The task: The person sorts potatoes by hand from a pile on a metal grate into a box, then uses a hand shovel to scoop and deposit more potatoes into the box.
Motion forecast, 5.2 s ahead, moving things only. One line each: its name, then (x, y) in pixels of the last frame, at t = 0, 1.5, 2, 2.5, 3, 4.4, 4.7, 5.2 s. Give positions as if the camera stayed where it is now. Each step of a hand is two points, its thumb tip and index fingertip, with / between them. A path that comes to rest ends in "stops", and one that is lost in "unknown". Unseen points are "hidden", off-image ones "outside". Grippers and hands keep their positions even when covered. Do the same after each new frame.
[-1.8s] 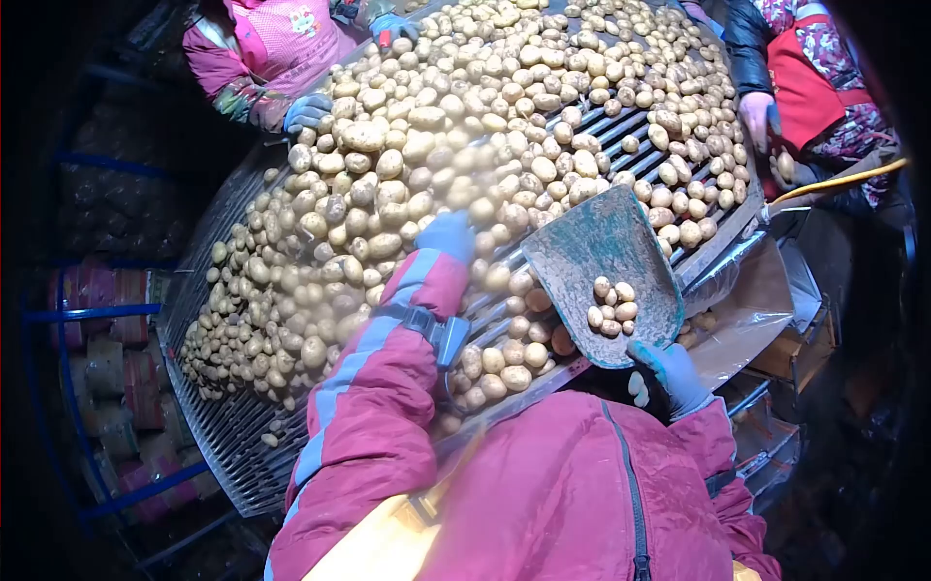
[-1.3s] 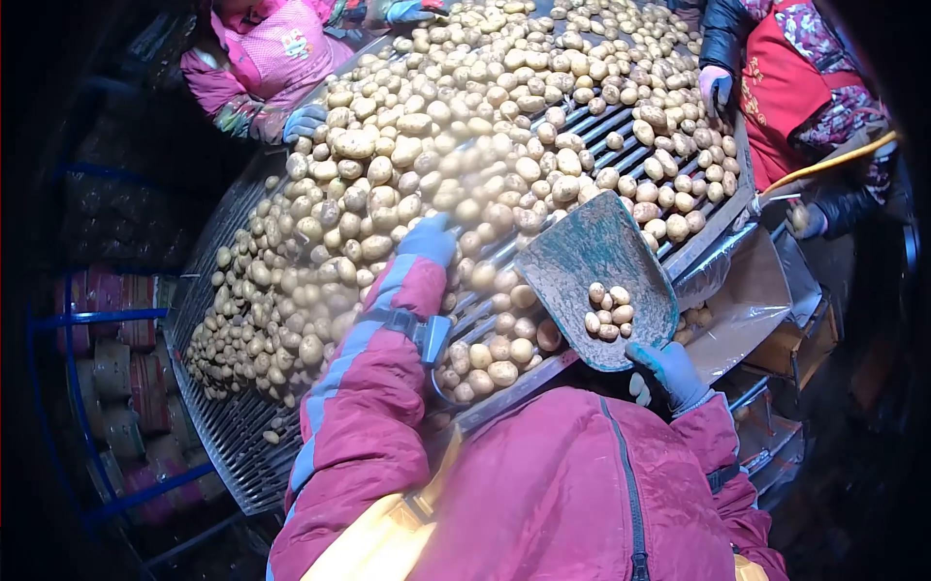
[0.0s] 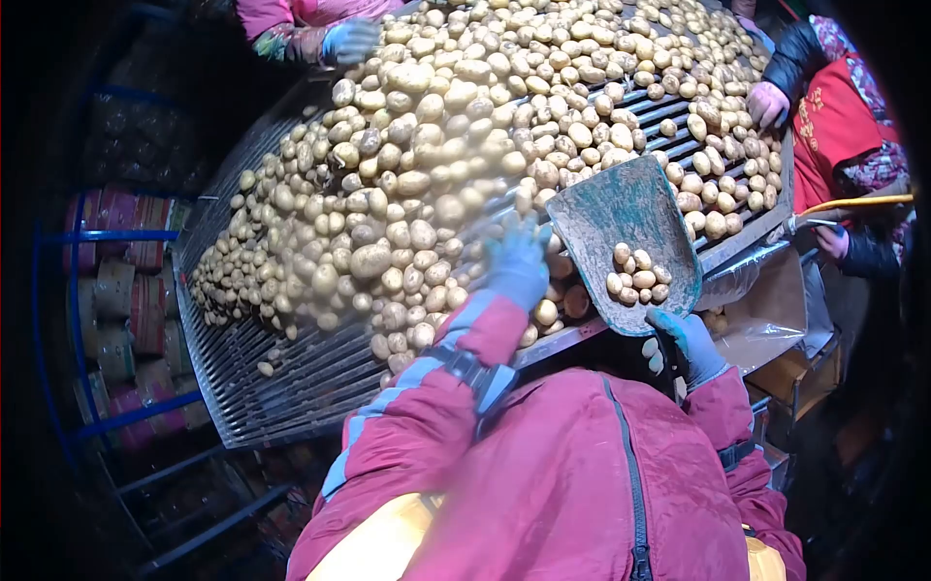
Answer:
green metal hand shovel: (626, 244) (648, 247) (663, 255) (672, 263) (671, 263) (674, 260) (681, 261) (679, 268)
left hand: (542, 263)/(534, 230) (575, 329)/(580, 314) (563, 276)/(563, 234) (549, 282)/(553, 262) (579, 316)/(570, 306) (570, 319)/(570, 313) (578, 324)/(578, 316) (597, 261)/(603, 261)
right hand: (656, 311)/(647, 327) (674, 319)/(669, 331) (683, 328)/(675, 342) (692, 332)/(683, 352) (691, 334)/(683, 354) (691, 328)/(682, 357) (695, 330)/(687, 355) (695, 335)/(686, 361)

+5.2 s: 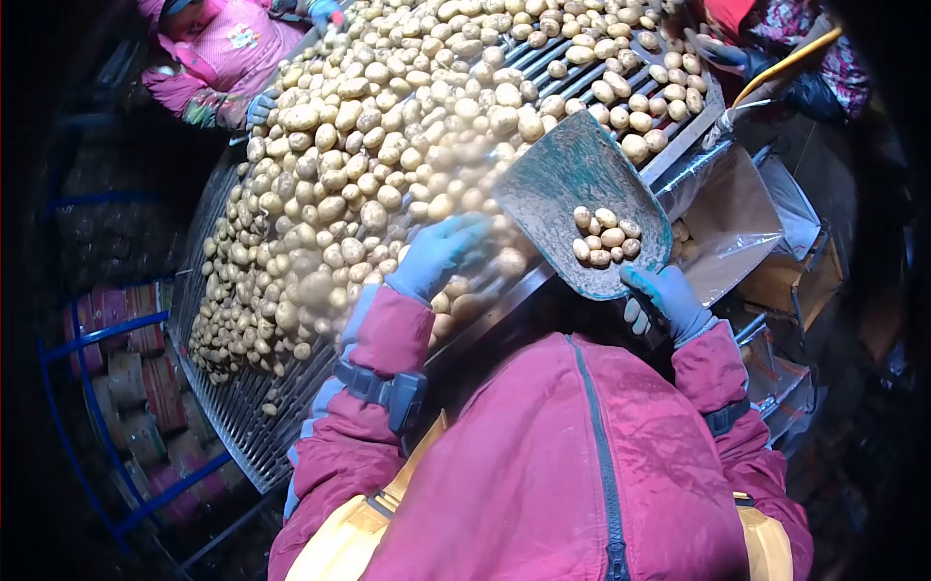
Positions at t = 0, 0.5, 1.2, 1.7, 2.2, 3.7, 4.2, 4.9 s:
green metal hand shovel: (586, 205) (576, 211) (559, 197) (547, 208) (522, 209) (504, 219) (487, 218) (495, 216)
left hand: (482, 226)/(494, 224) (470, 281)/(467, 249) (444, 278)/(436, 261) (447, 267)/(437, 258) (399, 300)/(383, 283) (440, 287)/(432, 274) (363, 288)/(352, 272) (380, 305)/(374, 293)
right hand: (626, 269)/(629, 300) (618, 271)/(619, 297) (609, 259)/(613, 284) (601, 268)/(603, 288) (578, 265)/(581, 282) (561, 271)/(564, 287) (549, 267)/(552, 281) (555, 264)/(558, 278)

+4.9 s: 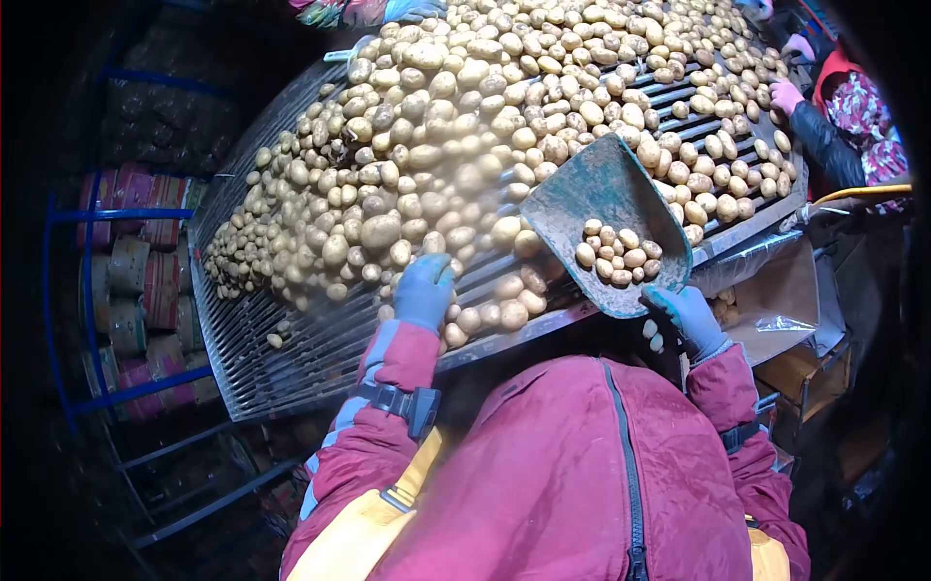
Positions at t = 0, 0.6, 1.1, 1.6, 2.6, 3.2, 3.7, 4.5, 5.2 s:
green metal hand shovel: (608, 225) (611, 225) (606, 225) (596, 218) (608, 220) (570, 235) (584, 234) (651, 190) (701, 191)
left hand: (452, 271)/(449, 257) (491, 252)/(485, 235) (492, 228)/(487, 217) (520, 332)/(510, 291) (455, 317)/(450, 300) (452, 257)/(451, 244) (458, 290)/(448, 271) (445, 140)/(418, 107) (625, 125)/(615, 90)
right hand: (651, 290)/(645, 303) (650, 291)/(645, 306) (646, 290)/(641, 305) (640, 279)/(635, 292) (653, 281)/(646, 296) (622, 292)/(615, 300) (625, 299)/(621, 310) (671, 263)/(663, 281) (708, 265)/(697, 287)

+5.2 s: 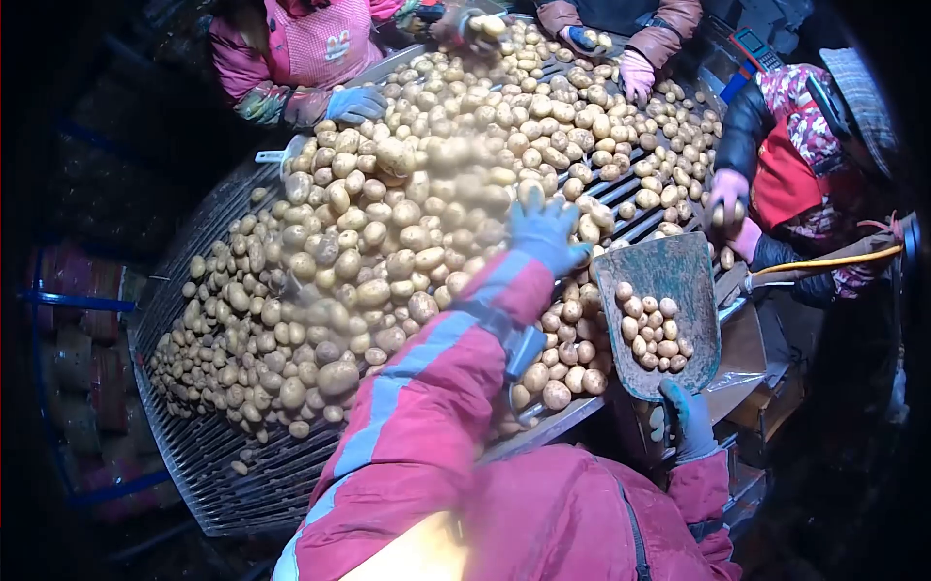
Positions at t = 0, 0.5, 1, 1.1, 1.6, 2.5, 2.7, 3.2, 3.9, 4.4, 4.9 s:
green metal hand shovel: (659, 312) (654, 302) (668, 286) (674, 285) (660, 282) (627, 274) (620, 271) (599, 261) (606, 265) (597, 298) (598, 302)
left hand: (581, 247)/(569, 207) (423, 221)/(382, 200) (528, 140)/(486, 125) (548, 150)/(514, 132) (451, 200)/(422, 181) (426, 230)/(412, 209) (446, 234)/(424, 209) (523, 286)/(502, 247) (467, 211)/(464, 209) (498, 230)/(498, 226) (485, 340)/(483, 330)
right hand: (668, 382)/(659, 402) (670, 367)/(662, 398) (684, 350)/(677, 381) (689, 349)/(681, 378) (679, 351)/(674, 384) (651, 341)/(646, 365) (647, 335)/(641, 356) (635, 328)/(628, 347) (637, 328)/(631, 342) (636, 361)/(633, 387) (631, 362)/(626, 381)

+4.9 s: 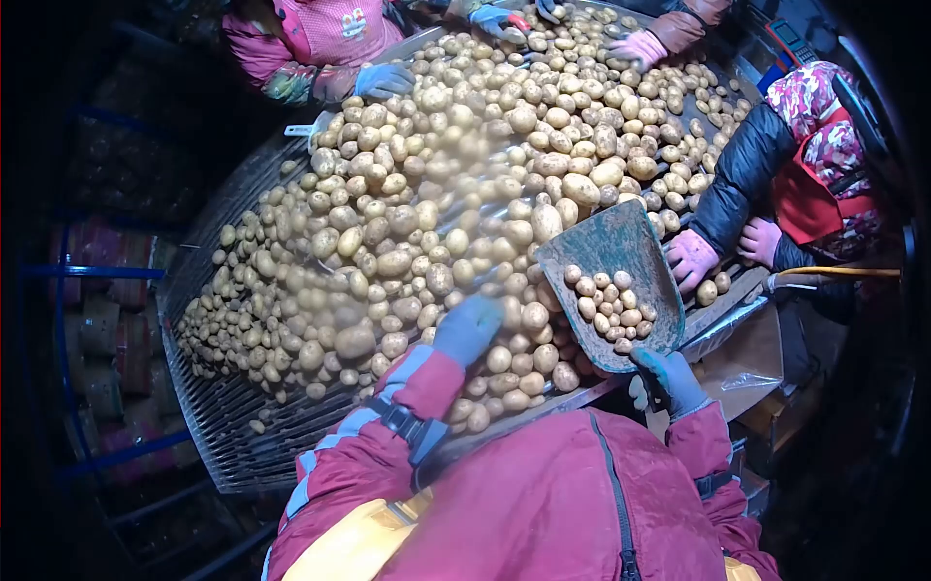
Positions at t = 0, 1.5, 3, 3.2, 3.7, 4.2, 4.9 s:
green metal hand shovel: (611, 285) (603, 285) (600, 280) (600, 280) (599, 280) (576, 283) (592, 273)
left hand: (498, 314)/(498, 304) (491, 326)/(493, 309) (443, 279)/(451, 259) (447, 283)/(454, 266) (451, 284)/(453, 270) (441, 273)/(438, 254) (425, 308)/(416, 294)
right hand: (639, 348)/(633, 367) (634, 350)/(626, 363) (631, 344)/(625, 360) (631, 342)/(626, 360) (629, 344)/(624, 361) (615, 344)/(608, 361) (621, 336)/(616, 353)

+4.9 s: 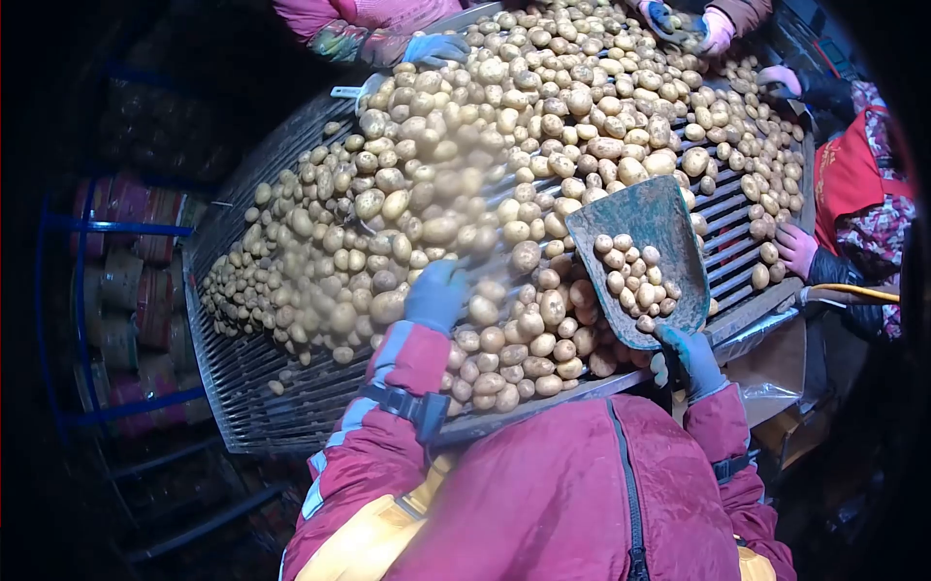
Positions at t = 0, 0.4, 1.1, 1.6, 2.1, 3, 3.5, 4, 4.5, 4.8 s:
green metal hand shovel: (640, 260) (642, 260) (643, 261) (642, 260) (666, 248) (727, 240) (717, 234) (707, 234) (709, 243) (697, 253)
left hand: (468, 277)/(459, 263) (456, 287)/(453, 277) (477, 268)/(474, 255) (516, 267)/(507, 257) (543, 168)/(523, 136) (625, 130)/(605, 100) (536, 133)/(519, 110) (553, 170)/(545, 156) (567, 134)/(565, 126) (566, 131)/(563, 131)
right hand: (663, 326)/(656, 343) (663, 327)/(656, 341) (666, 327)/(660, 346) (666, 328)/(657, 344) (687, 319)/(679, 336) (731, 303)/(719, 335) (723, 304)/(711, 329) (715, 306)/(706, 328) (717, 312)/(709, 338) (709, 323)/(708, 346)

